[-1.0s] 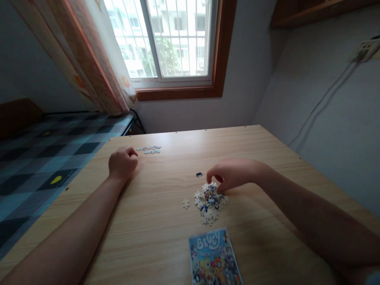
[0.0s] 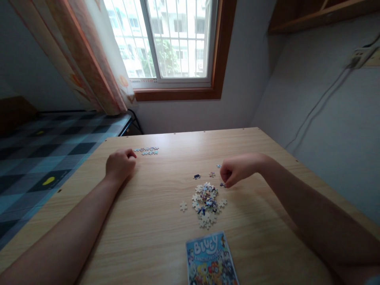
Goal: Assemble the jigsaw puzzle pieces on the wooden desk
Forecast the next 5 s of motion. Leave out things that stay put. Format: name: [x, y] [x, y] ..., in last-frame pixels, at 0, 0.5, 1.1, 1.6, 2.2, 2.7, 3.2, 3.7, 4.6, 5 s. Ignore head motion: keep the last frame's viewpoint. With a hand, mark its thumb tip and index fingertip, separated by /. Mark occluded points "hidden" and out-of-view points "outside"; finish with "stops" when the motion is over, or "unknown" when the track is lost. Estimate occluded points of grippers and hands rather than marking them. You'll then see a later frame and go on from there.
pale blue puzzle piece: [223, 184] [186, 189] [165, 168] [148, 151] [135, 161] [138, 157] [141, 157] stops
left hand: [132, 159]/[135, 159] [148, 162]/[152, 165] [184, 196]/[191, 194] [149, 151]/[149, 151] [135, 162]/[136, 162] [136, 158]/[138, 157] [137, 157]/[140, 157] [137, 158]/[139, 157] [131, 154]/[129, 162] [151, 164]/[144, 171]
right hand: [228, 187]/[231, 186] [204, 165]/[204, 167] [227, 145]/[226, 147] [225, 146]/[225, 149] [224, 149]/[224, 151] stops

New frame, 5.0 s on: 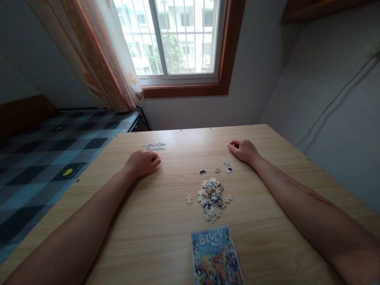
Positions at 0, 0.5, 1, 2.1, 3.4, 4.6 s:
left hand: [158, 159]/[152, 165] [158, 154]/[155, 160] [156, 162]/[154, 155] [193, 219]/[207, 223] [196, 214]/[207, 206] [195, 209]/[199, 209]
right hand: [230, 146]/[229, 147] [230, 145]/[230, 146] [239, 151]/[237, 149] [228, 212]/[230, 219] [225, 207]/[218, 201] [222, 207]/[215, 204]

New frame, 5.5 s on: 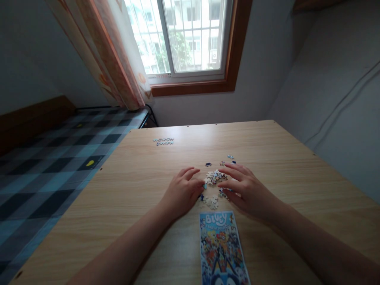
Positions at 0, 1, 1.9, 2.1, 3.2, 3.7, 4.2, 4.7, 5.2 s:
light blue puzzle piece: [205, 186] [182, 176] hidden hidden [152, 144] stops
left hand: [202, 187]/[205, 184] [178, 177]/[185, 174] [150, 165]/[144, 158] [150, 155]/[145, 149] [154, 156]/[152, 147] unknown
right hand: [226, 189]/[218, 188] [229, 187]/[222, 187] [238, 171]/[233, 170] [237, 172]/[232, 170] [236, 174]/[231, 172] [236, 174]/[231, 172] [237, 173]/[232, 171] [240, 167]/[234, 164] [241, 163]/[235, 156]

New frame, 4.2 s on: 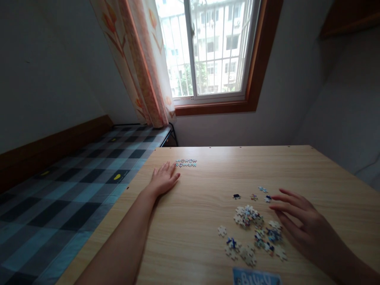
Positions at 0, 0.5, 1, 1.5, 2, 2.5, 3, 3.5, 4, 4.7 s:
dark blue puzzle piece: [236, 196] [236, 196] [236, 196] [236, 196] [236, 196] [236, 196] [212, 187] [192, 179] [175, 172] [175, 170]
left hand: [178, 173]/[175, 164] [177, 172]/[175, 163] [173, 166]/[167, 159] [174, 171]/[165, 164] [199, 199]/[196, 185] [230, 187]/[232, 188] [226, 186]/[228, 186] [193, 173]/[193, 173] [173, 171]/[175, 171] [172, 172]/[176, 170]
right hand: [279, 213]/[271, 208] [282, 205]/[272, 199] [280, 197]/[270, 187] [280, 197]/[269, 182] [278, 197]/[268, 183] [280, 192]/[272, 181] [278, 182]/[271, 175] [284, 186]/[276, 180] [283, 189]/[276, 185] [281, 190]/[274, 187]

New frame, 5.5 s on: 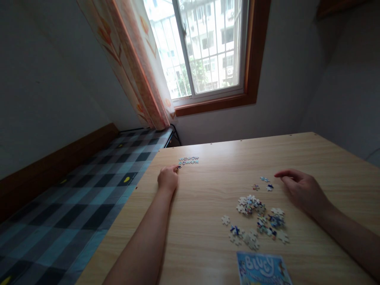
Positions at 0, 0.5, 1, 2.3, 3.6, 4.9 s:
blue and white patterned puzzle piece: hidden hidden hidden hidden [233, 207] [214, 178]
left hand: [174, 170]/[179, 167] [176, 170]/[181, 167] [175, 169]/[178, 164] [234, 231]/[235, 226] [233, 214]/[236, 212] [215, 183]/[216, 183]
right hand: [282, 178]/[275, 176] [282, 178]/[275, 177] [281, 176]/[274, 175] [268, 184]/[268, 187] [270, 181]/[267, 186] [270, 179]/[267, 184]

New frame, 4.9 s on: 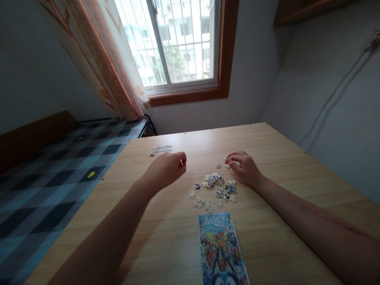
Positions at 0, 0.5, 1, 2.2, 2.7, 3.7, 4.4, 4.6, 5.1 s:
blue and white patterned puzzle piece: [182, 162] [172, 165] [165, 167] [165, 167] [165, 167] [165, 167] [165, 166] [166, 166] [159, 162]
left hand: [182, 166]/[183, 167] [170, 167]/[172, 168] [152, 176]/[152, 177] [154, 166]/[150, 158] [154, 166]/[150, 158] [157, 168]/[155, 159] [165, 179]/[164, 170] [165, 178]/[165, 170] [165, 172]/[159, 164]

